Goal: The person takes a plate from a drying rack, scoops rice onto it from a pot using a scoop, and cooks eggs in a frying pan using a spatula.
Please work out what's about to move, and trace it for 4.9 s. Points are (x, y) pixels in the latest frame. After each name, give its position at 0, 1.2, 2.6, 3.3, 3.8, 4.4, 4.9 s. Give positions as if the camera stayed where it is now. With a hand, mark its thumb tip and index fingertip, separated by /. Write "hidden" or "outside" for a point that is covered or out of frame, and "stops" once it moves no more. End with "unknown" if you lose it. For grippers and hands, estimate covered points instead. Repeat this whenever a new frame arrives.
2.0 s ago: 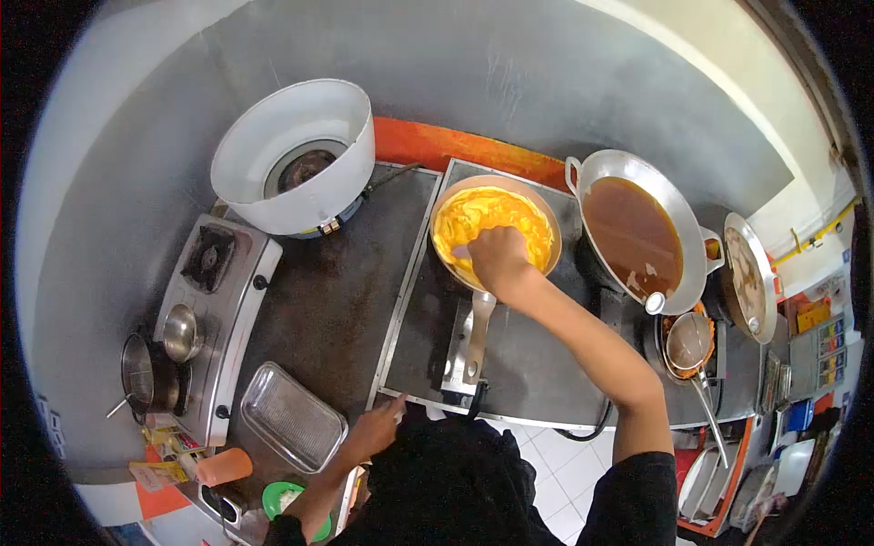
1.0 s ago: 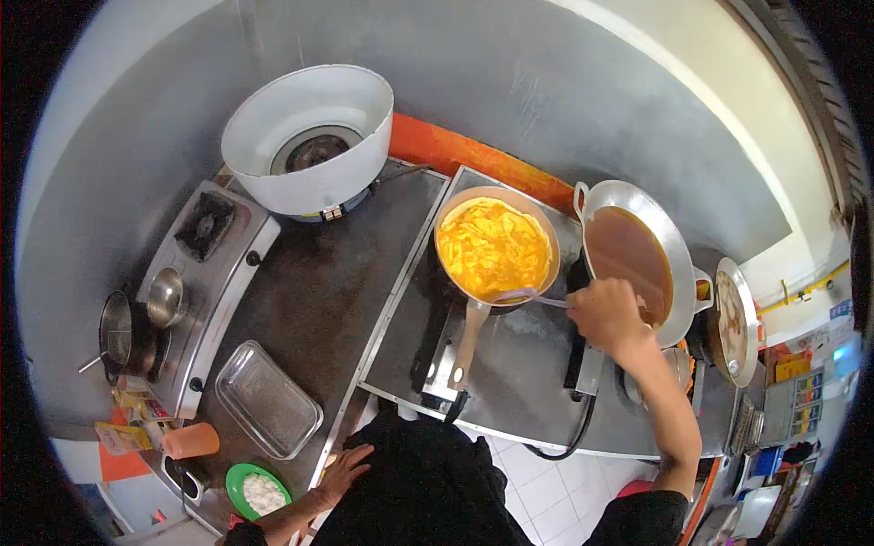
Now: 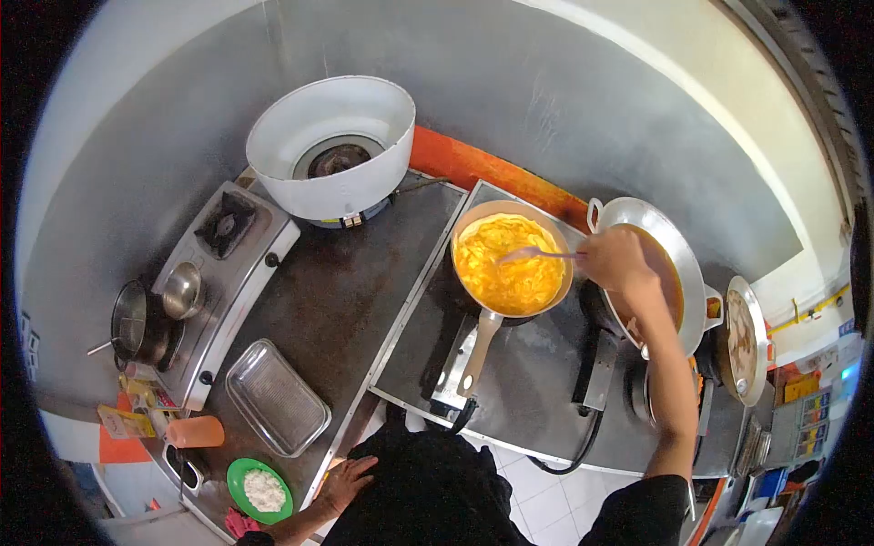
purple spatula: (544, 254) (527, 247) (494, 273) (554, 267) (512, 282) (539, 251) (562, 259)
left hand: (364, 477)/(373, 468) (386, 504)/(385, 485) (344, 454)/(350, 442) (349, 459)/(356, 443) (355, 464)/(362, 446) (359, 466)/(364, 448) (358, 466)/(362, 454)
right hand: (584, 259)/(592, 259) (549, 247)/(551, 250) (494, 309)/(494, 312) (595, 287)/(603, 292) (530, 306)/(533, 310) (565, 271)/(575, 278) (573, 275)/(575, 275)

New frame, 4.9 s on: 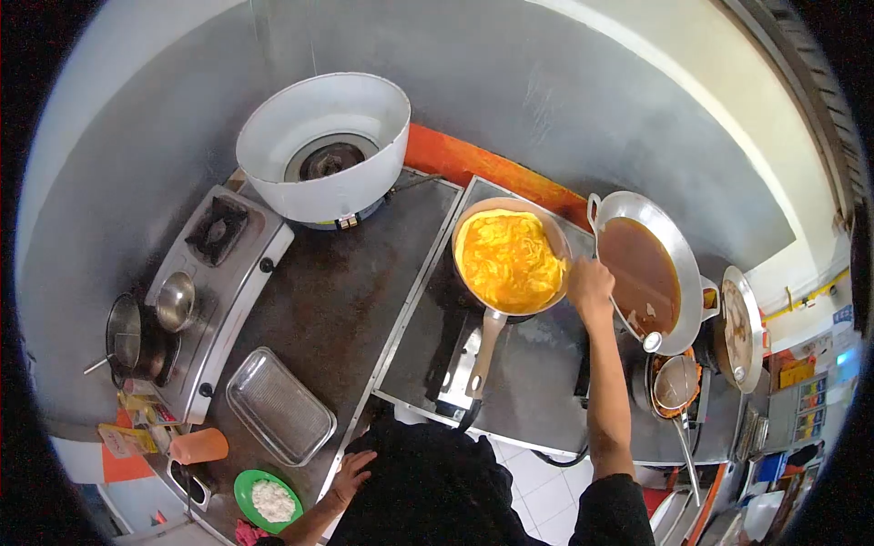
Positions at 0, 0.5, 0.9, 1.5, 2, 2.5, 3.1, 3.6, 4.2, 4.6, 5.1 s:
purple spatula: (565, 257) (510, 247) (552, 294) (524, 270) (545, 247) (490, 251) (533, 256) (557, 306) (517, 268) (540, 258) (502, 277)
right hand: (578, 272)/(579, 272) (527, 272)/(528, 270) (591, 317)/(590, 314) (548, 290)/(549, 292) (581, 260)/(586, 264) (521, 255)/(528, 254) (563, 264)/(568, 260) (600, 318)/(605, 321) (534, 291)/(537, 295) (572, 269)/(579, 272) (523, 281)/(532, 282)

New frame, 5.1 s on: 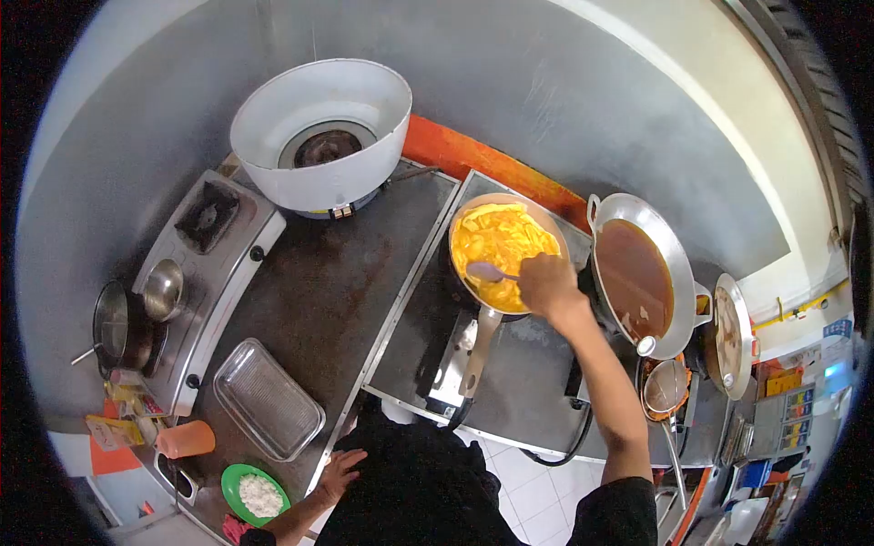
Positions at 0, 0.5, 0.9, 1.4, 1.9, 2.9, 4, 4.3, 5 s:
purple spatula: (501, 276) (509, 247) (574, 265) (528, 272) (543, 282) (523, 258) (533, 281) (533, 260) (500, 286)
tan frying pan with eggs: (509, 254) (509, 254) (509, 254) (509, 254) (509, 254) (509, 254) (523, 259) (522, 267) (543, 271)
left hand: (355, 473)/(362, 456) (353, 471)/(361, 453) (356, 468)/(362, 452) (355, 471)/(360, 455) (356, 469)/(362, 451) (358, 477)/(362, 459) (469, 379)/(457, 372) (491, 360)/(481, 381) (469, 372)/(468, 389)
right hand: (523, 280)/(531, 282) (530, 274)/(535, 277) (594, 290)/(600, 297) (542, 313)/(547, 319) (575, 322)/(578, 325) (557, 278)/(561, 282) (560, 300)/(564, 305) (562, 278)/(564, 281) (515, 314)/(520, 308)

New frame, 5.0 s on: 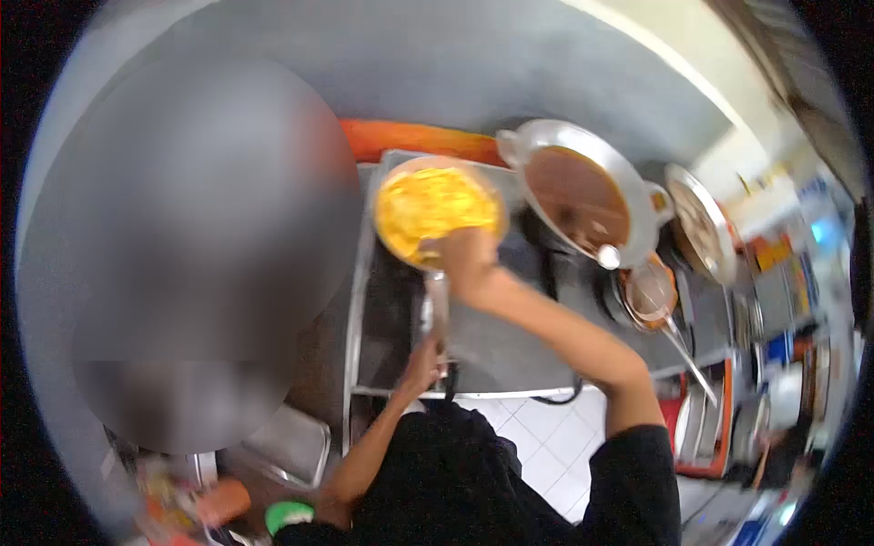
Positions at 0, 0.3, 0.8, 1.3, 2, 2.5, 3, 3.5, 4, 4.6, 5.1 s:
purple spatula: (429, 246) hidden hidden hidden (475, 213) (450, 260) (448, 205) (444, 251) (431, 208) (502, 245) (450, 224)
tan frying pan with eggs: (438, 213) (584, 252) (584, 252) (584, 252) (528, 247) (438, 241) (428, 242) (427, 235) (445, 232) (416, 228) (417, 234)
left hand: (437, 339)/(444, 356) (416, 391)/(411, 399) (433, 384)/(428, 389) (420, 365)/(412, 375) (457, 310)/(453, 334) (459, 319)/(452, 340) stops
right hand: (453, 268)/(456, 260) (426, 242)/(432, 235) (515, 248)/(524, 237) (483, 241)/(481, 236) (480, 219)/(501, 216) (478, 260)/(481, 254) (474, 219)/(478, 220) (481, 240)/(497, 234) (458, 216)/(463, 212) (543, 241)/(547, 241) (482, 233)/(484, 232)

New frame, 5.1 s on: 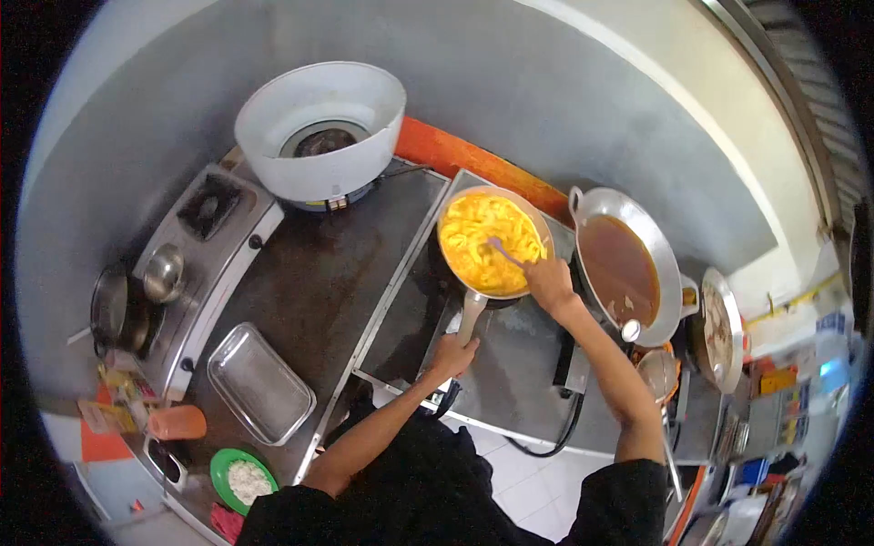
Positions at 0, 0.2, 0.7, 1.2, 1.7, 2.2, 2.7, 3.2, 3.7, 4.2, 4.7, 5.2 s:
purple spatula: (505, 253) (515, 237) (554, 259) (531, 253) (556, 252) (547, 257) (502, 267) (560, 250) (514, 241) (551, 235) (491, 188) (515, 254)
right hand: (531, 270)/(532, 270) (556, 250)/(555, 249) (594, 251)/(598, 253) (567, 266)/(568, 264) (588, 258)/(591, 260) (604, 269)/(611, 271) (526, 291)/(528, 295) (577, 266)/(587, 273) (536, 256)/(547, 261) (589, 249)/(596, 253) (517, 181)/(523, 180) (563, 258)/(560, 257)

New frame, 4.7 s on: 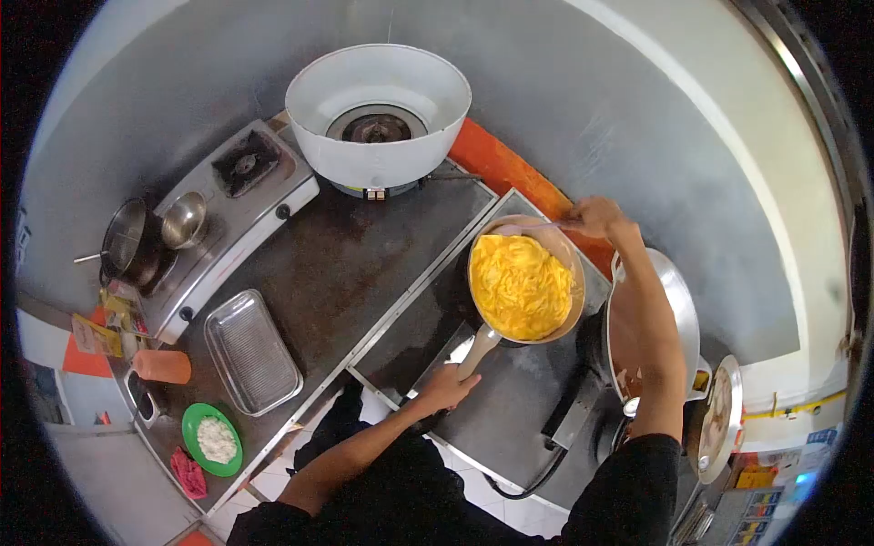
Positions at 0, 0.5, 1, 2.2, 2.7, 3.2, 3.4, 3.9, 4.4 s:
purple spatula: (538, 225) (544, 304) (532, 331) (542, 293) (543, 315) (529, 292) (553, 286) (547, 341) (544, 307)
right hand: (567, 225)/(573, 225) (591, 323)/(589, 321) (558, 366)/(558, 362) (559, 322)/(562, 324) (585, 330)/(602, 330) (529, 323)/(531, 324) (576, 309)/(584, 313) (576, 356)/(582, 357) (579, 331)/(583, 331)

